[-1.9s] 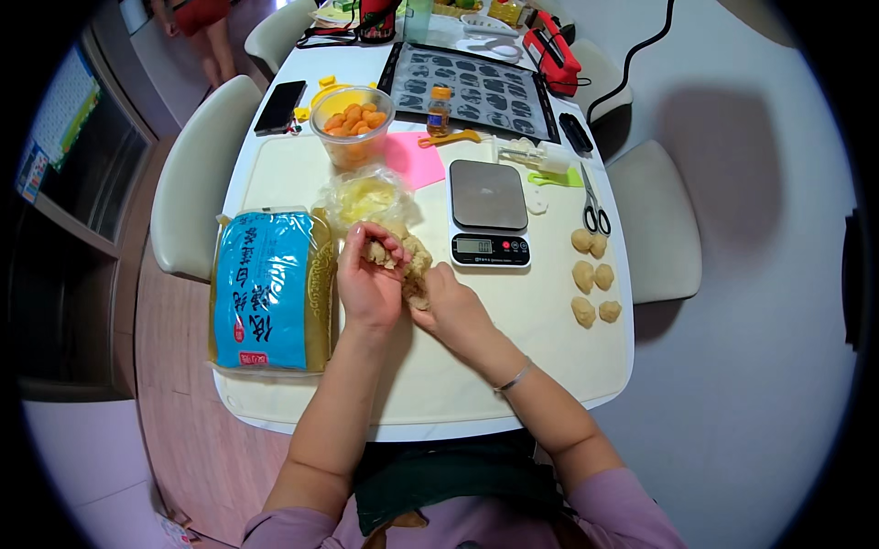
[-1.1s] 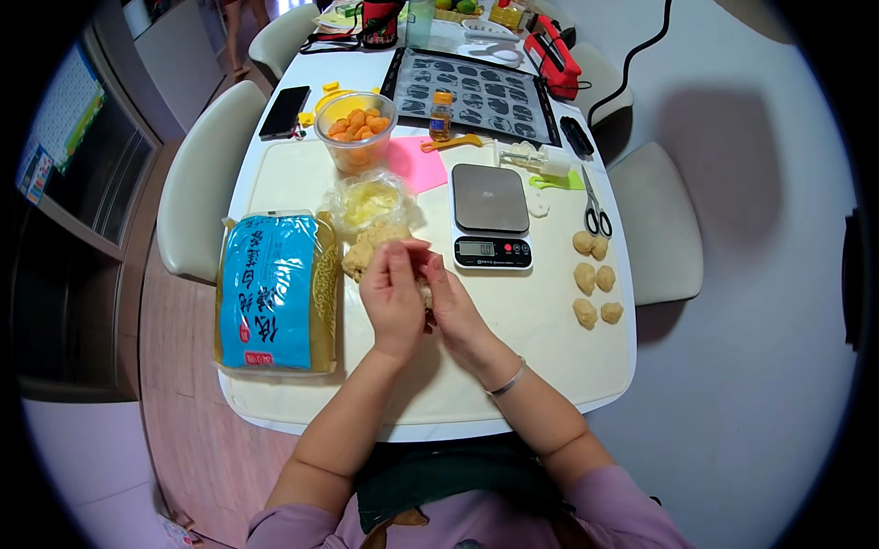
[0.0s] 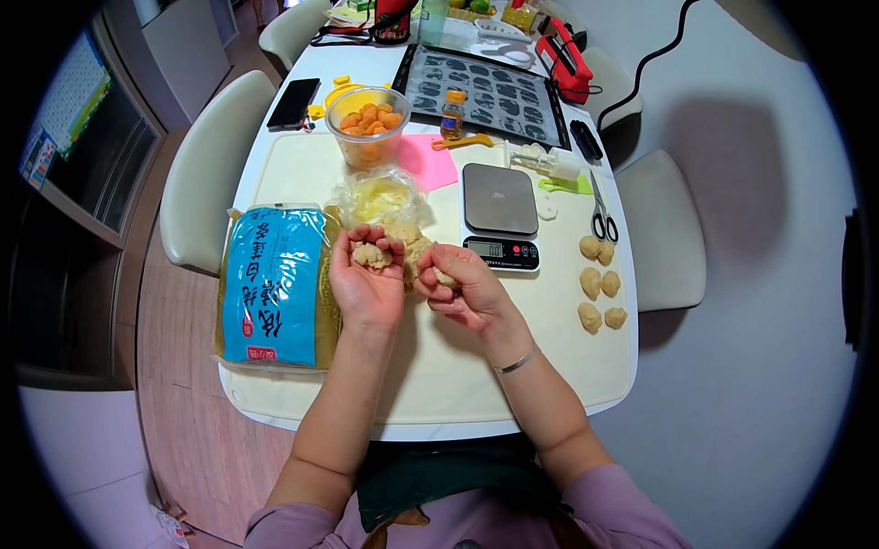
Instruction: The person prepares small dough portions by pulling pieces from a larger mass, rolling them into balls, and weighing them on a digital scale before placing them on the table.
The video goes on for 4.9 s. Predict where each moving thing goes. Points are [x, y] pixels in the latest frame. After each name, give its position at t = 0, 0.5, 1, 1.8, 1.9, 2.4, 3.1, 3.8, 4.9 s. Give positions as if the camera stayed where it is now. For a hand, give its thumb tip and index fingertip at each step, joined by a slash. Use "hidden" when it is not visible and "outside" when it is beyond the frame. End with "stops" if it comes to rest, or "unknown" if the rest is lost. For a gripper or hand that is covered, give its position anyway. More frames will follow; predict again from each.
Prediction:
small dough ball: [445, 277] [453, 281] [448, 287] [426, 279] [432, 278] [442, 309] [427, 295] hidden [511, 193]
right hand: [441, 242]/[424, 264] [458, 241]/[454, 277] [446, 253]/[425, 263] [451, 236]/[418, 252] [455, 238]/[416, 253] [424, 276]/[417, 305] [436, 266]/[410, 280] [453, 259]/[467, 316] [451, 292]/[457, 280]

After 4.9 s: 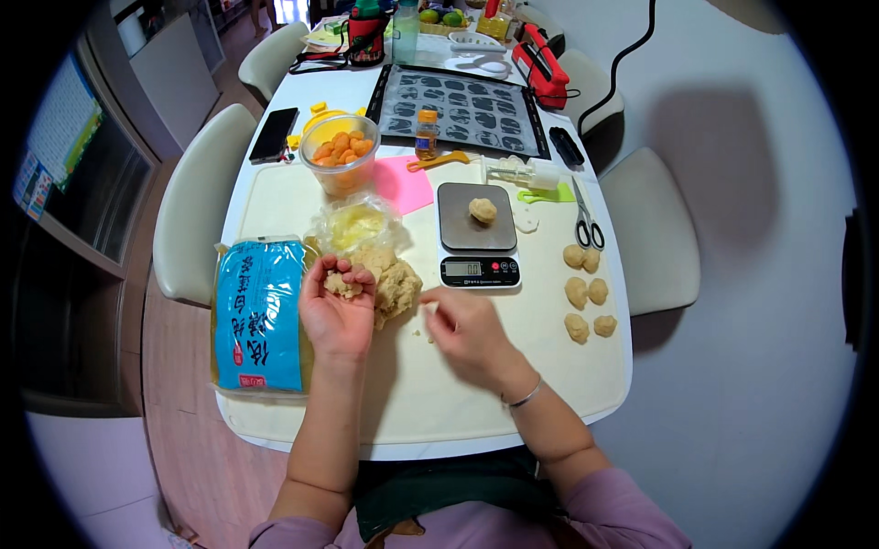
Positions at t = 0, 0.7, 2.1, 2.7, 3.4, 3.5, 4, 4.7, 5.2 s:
small dough ball: [482, 210] [482, 210] [473, 216] [476, 216] [476, 216] [476, 216] [475, 214] [510, 203] [509, 207]
right hand: [428, 314]/[434, 302] [400, 348]/[408, 322] [480, 208]/[484, 205] [495, 226]/[496, 226] [404, 362]/[396, 353] [413, 340]/[404, 329] [469, 217]/[484, 198] [500, 179]/[491, 185] [524, 173]/[518, 214]

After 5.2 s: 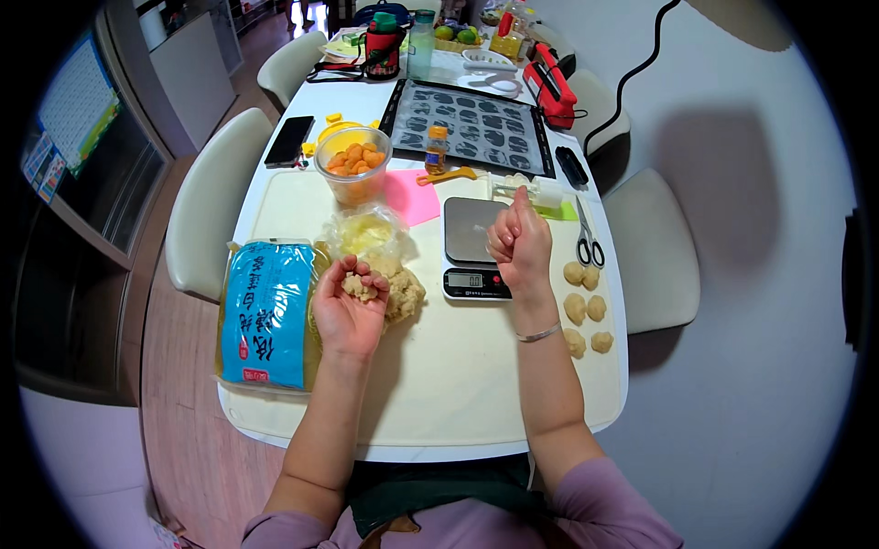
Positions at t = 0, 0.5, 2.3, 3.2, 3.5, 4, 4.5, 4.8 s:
small dough ball: [512, 222] [511, 227] [598, 371] stops
small dough portion: [358, 287] [356, 287] [310, 282] [361, 285] [397, 289] [420, 301] [429, 306] [436, 310]
left hand: [337, 261]/[349, 260] [336, 262]/[347, 259] [289, 263]/[296, 257] [335, 259]/[357, 239] [353, 298]/[377, 229] [345, 290]/[351, 232] [351, 273]/[382, 258] [380, 281]/[416, 258]
right hand: [527, 191]/[520, 230] [527, 188]/[497, 218] [362, 337]/[366, 295] [417, 257]/[397, 264] [412, 265]/[387, 268] [427, 272]/[404, 267] [421, 277]/[423, 328] [442, 288]/[430, 305]

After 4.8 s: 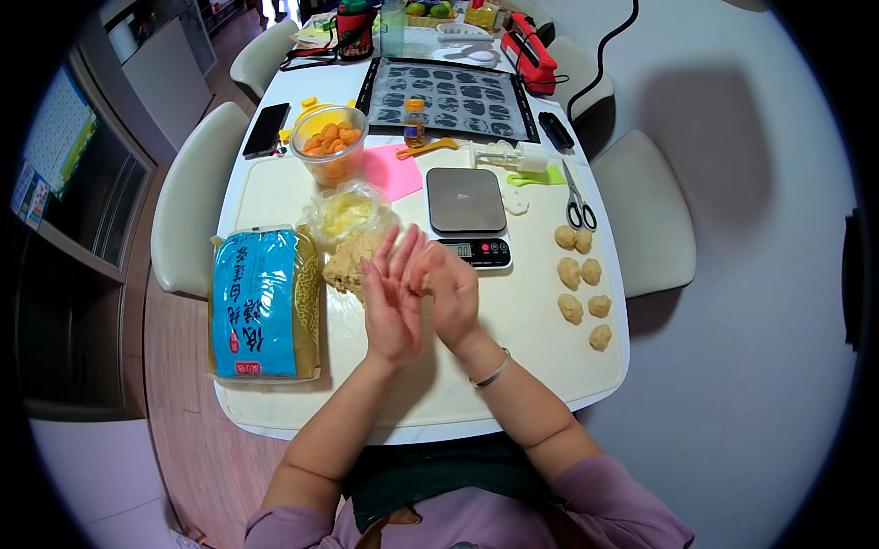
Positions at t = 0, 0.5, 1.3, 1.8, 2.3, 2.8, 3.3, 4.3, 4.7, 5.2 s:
small dough portion: [424, 283] [378, 276] [409, 257] [451, 257] [431, 278] [434, 263] [436, 272] [411, 277] [314, 267] [359, 264]
left hand: [365, 258]/[401, 231] [343, 240]/[377, 237] [358, 246]/[409, 234] [362, 244]/[415, 252] [356, 245]/[392, 249] [396, 249]/[418, 248] [405, 250]/[438, 263] [394, 245]/[409, 262] [295, 236]/[310, 241] [303, 237]/[339, 282]
right hand: [428, 258]/[418, 279] [461, 262]/[427, 266] [408, 260]/[423, 235] [425, 249]/[429, 249] [430, 240]/[414, 278] [451, 226]/[418, 249] [427, 277]/[435, 245] [435, 255]/[432, 264] [389, 270]/[384, 262] [413, 271]/[413, 265]

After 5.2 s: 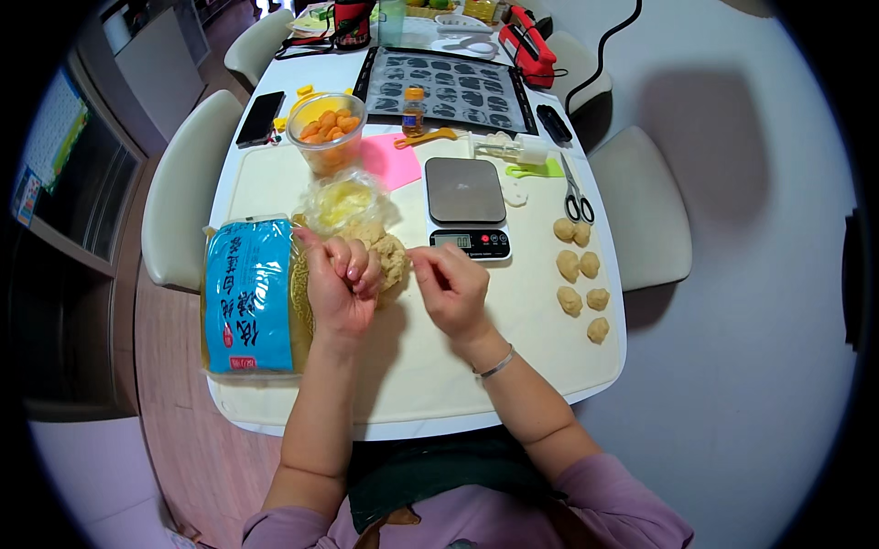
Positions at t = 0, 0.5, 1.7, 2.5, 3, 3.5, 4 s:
small dough portion: [356, 255] [400, 252] [465, 193] [388, 253] [368, 249] [337, 249] hidden
left hand: [299, 227]/[336, 274] [325, 232]/[403, 207] [312, 235]/[357, 201] [387, 232]/[398, 231] [357, 228]/[374, 237] [302, 224]/[320, 222] [305, 232]/[343, 258]
right hand: [412, 262]/[412, 256] [398, 269]/[409, 229] [524, 186]/[528, 190] [406, 262]/[403, 233] [393, 241]/[387, 233] [389, 242]/[393, 237] [443, 242]/[442, 222]

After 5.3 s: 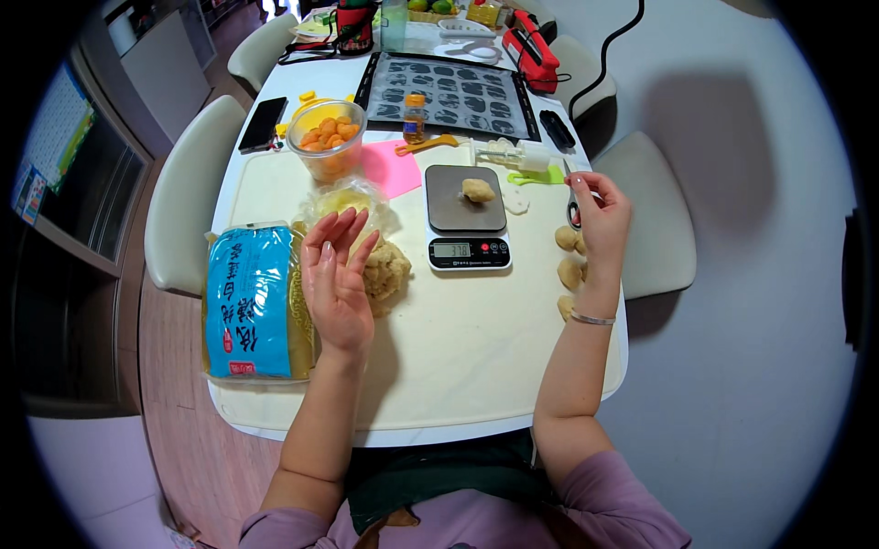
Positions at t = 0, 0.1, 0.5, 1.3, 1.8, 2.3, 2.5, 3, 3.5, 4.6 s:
small dough portion: [478, 191] [478, 191] [478, 191] [390, 245] [377, 250] [326, 233] [355, 234] [477, 193] stops
left hand: [325, 249]/[333, 212] [326, 247]/[335, 213] [319, 247]/[330, 215] [373, 240]/[380, 220] [378, 245]/[382, 224] [309, 228]/[325, 212] [336, 230]/[353, 212] [354, 249]/[362, 216] [326, 247]/[335, 218] [347, 242]/[346, 218]
right hand: [575, 177]/[571, 177] [565, 178]/[563, 179] [523, 190]/[526, 188] [416, 249]/[411, 225] [406, 249]/[402, 238] [382, 260]/[375, 249] [390, 250]/[386, 221] [468, 203]/[480, 181] [551, 188]/[551, 191] [491, 207]/[500, 196]

